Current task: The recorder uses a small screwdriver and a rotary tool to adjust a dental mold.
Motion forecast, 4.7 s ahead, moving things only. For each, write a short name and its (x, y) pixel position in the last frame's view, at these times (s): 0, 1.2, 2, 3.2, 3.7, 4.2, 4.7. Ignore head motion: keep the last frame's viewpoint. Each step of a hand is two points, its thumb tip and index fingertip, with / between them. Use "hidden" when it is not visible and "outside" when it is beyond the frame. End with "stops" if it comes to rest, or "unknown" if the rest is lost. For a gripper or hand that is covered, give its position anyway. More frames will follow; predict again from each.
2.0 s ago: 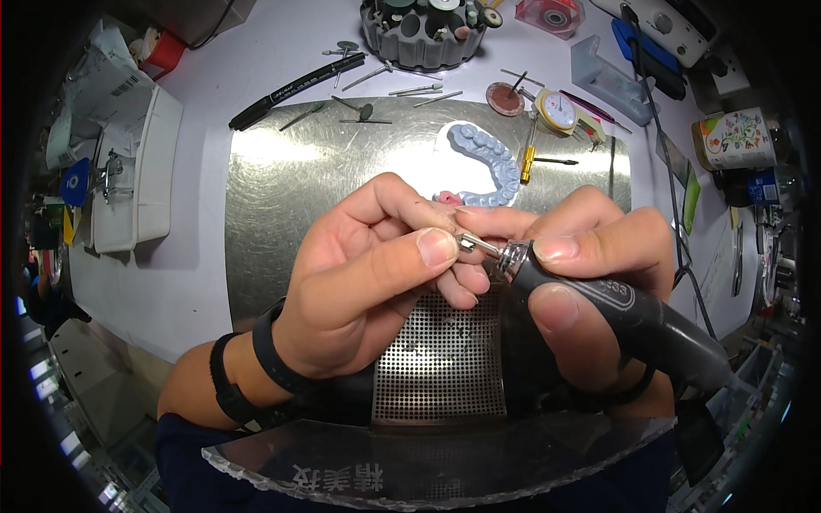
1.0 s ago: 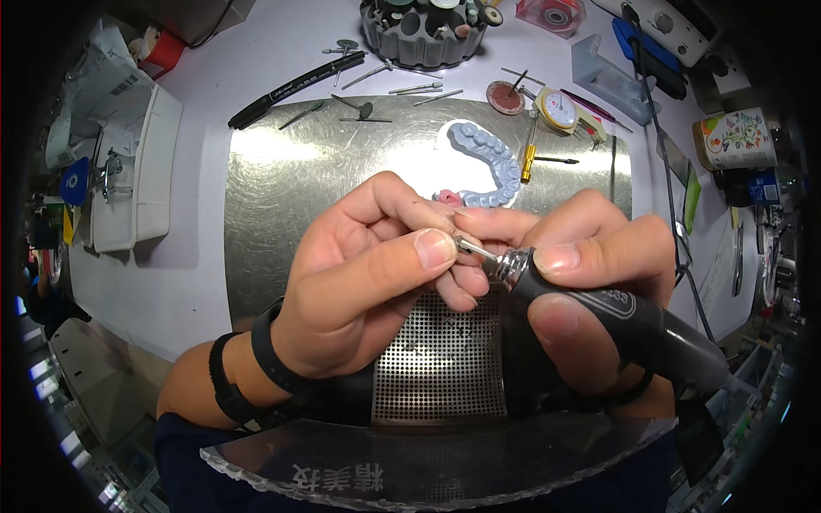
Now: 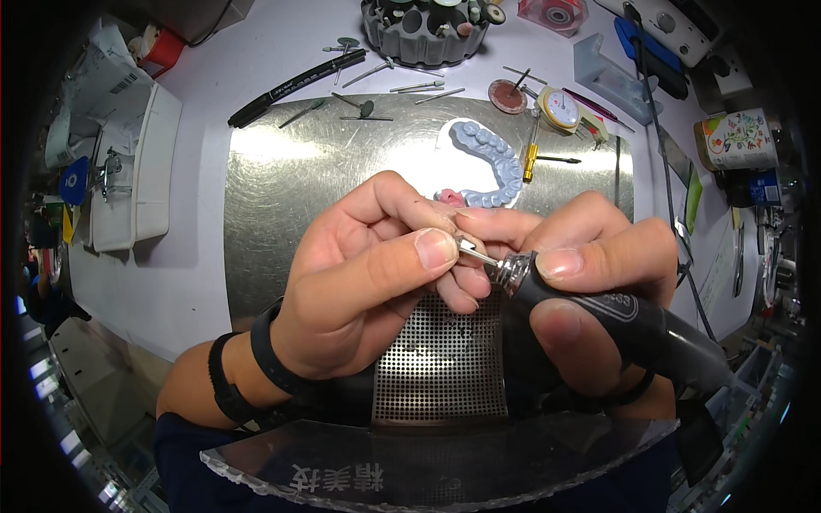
small metal dental abutment: (463, 245) (468, 252) (467, 254) (470, 259) stops
left hand: (425, 236)/(427, 239) (427, 246)/(427, 231) (432, 247)/(432, 233) (439, 248)/(436, 230) stops
right hand: (550, 340)/(572, 258) (559, 345)/(582, 260) (552, 336)/(577, 262) (564, 340)/(589, 266) (557, 347)/(582, 279) (556, 351)/(585, 281) (558, 338)/(588, 271)

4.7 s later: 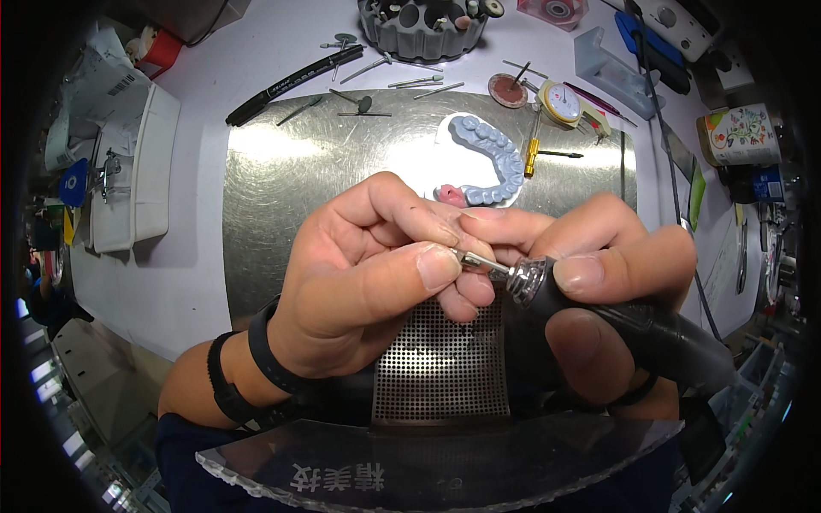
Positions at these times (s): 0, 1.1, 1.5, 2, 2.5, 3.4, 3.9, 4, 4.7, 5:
dark gray rotary handpiece: (627, 323) (629, 326) (628, 327) (631, 339) (632, 331) (612, 314) (619, 309) (625, 296) (616, 330) (614, 333)
left hand: (435, 248)/(429, 226) (437, 258)/(431, 228) (438, 260)/(430, 226) (440, 260)/(427, 222) (437, 260)/(427, 227) (446, 269)/(455, 234) (445, 263)/(449, 230) (435, 259)/(446, 228) (411, 246)/(422, 241) (413, 247)/(417, 249)
right hand: (558, 337)/(590, 267) (561, 341)/(590, 273) (562, 348)/(588, 279) (558, 351)/(584, 286) (557, 348)/(587, 282) (500, 278)/(508, 236) (507, 282)/(513, 238) (523, 304)/(532, 239) (551, 344)/(586, 269) (548, 347)/(582, 270)

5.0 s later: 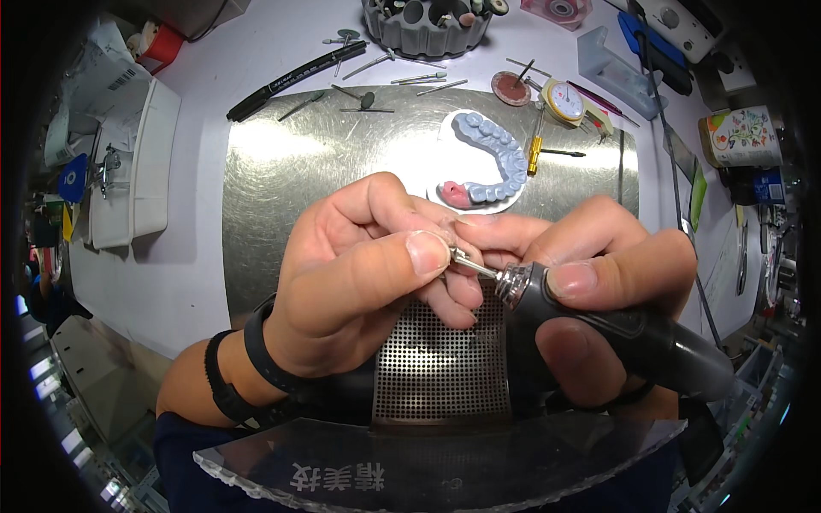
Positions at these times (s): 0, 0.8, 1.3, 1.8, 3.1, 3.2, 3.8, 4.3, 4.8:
right hand: (554, 347)/(589, 269) (553, 351)/(593, 273) (549, 346)/(588, 267) (549, 346)/(591, 271) (557, 343)/(591, 268) (556, 343)/(590, 268) (565, 339)/(597, 262) stops

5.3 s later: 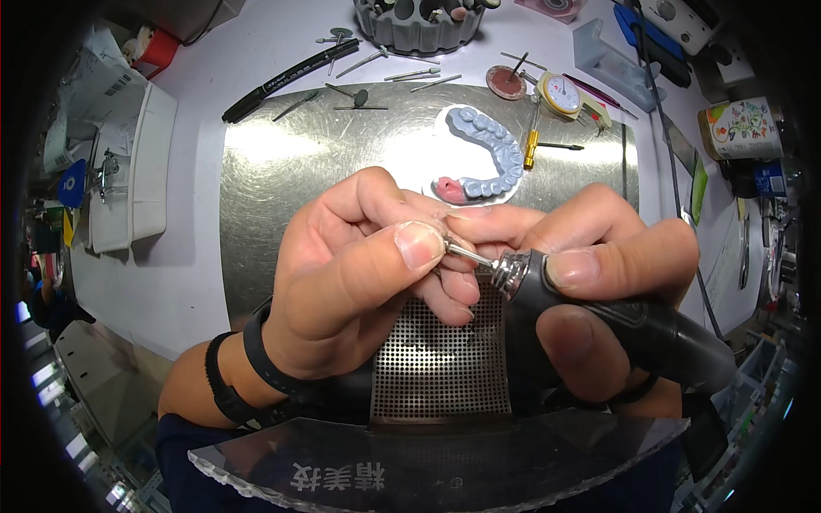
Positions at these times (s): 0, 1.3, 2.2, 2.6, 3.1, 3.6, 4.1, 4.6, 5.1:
dark gray rotary handpiece: (623, 321) (618, 322) (664, 295) (687, 232) (648, 233) (626, 248) (622, 238) (623, 243) (621, 249)
small metal dental abutment: (452, 244) (449, 239) (421, 182) (401, 173) (381, 163) stops
left hand: (413, 219)/(417, 230) (407, 223)/(410, 227) (387, 178)/(392, 169) (384, 184)/(377, 174) (410, 189)/(401, 127) (403, 198)/(424, 163) (401, 193)/(404, 168) (411, 198)/(408, 179) (404, 209)/(393, 208)
right hand: (554, 330)/(584, 261) (541, 342)/(577, 267) (586, 276)/(604, 212) (608, 177)/(607, 180) (525, 217)/(542, 170) (562, 252)/(537, 190) (585, 236)/(550, 181) (585, 252)/(548, 188) (589, 272)/(544, 202)

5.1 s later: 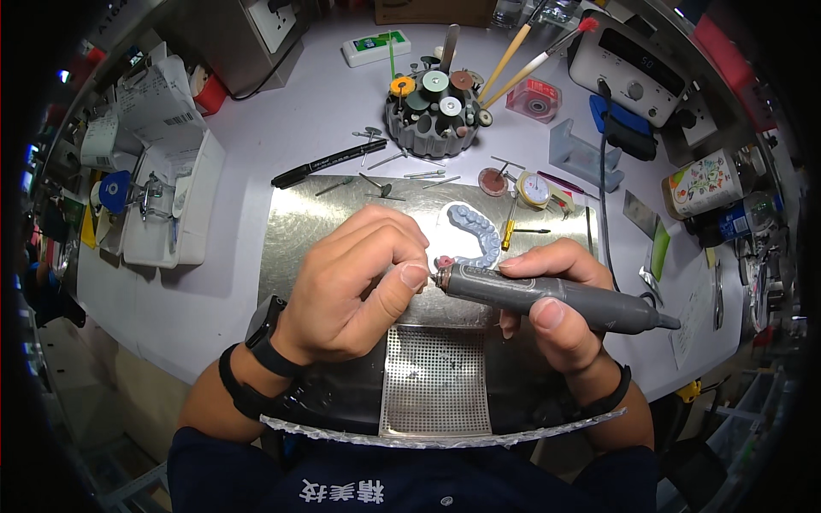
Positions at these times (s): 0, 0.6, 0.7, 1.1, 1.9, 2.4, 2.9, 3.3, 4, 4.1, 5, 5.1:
dark gray rotary handpiece: (557, 298) (558, 300) (556, 299) (559, 299) (563, 298) (564, 297) (564, 297) (514, 320) (513, 345) (514, 339) (522, 351) (524, 352)
left hand: (420, 274)/(412, 273) (427, 283)/(424, 294) (427, 281)/(424, 290) (422, 277)/(413, 296) (426, 281)/(426, 282) (421, 282)/(424, 273) (446, 315)/(452, 255) (448, 338)/(454, 288) (446, 339)/(466, 302) (450, 342)/(466, 301) (453, 357)/(473, 337) (453, 351)/(469, 327)
right hand: (533, 312)/(508, 271) (542, 313)/(514, 275) (542, 311)/(514, 273) (546, 307)/(515, 272) (555, 302)/(518, 273) (558, 300)/(521, 272) (544, 307)/(518, 273) (491, 349)/(472, 305) (486, 355)/(461, 325) (486, 353)/(464, 325) (491, 360)/(463, 340) (495, 356)/(466, 333)

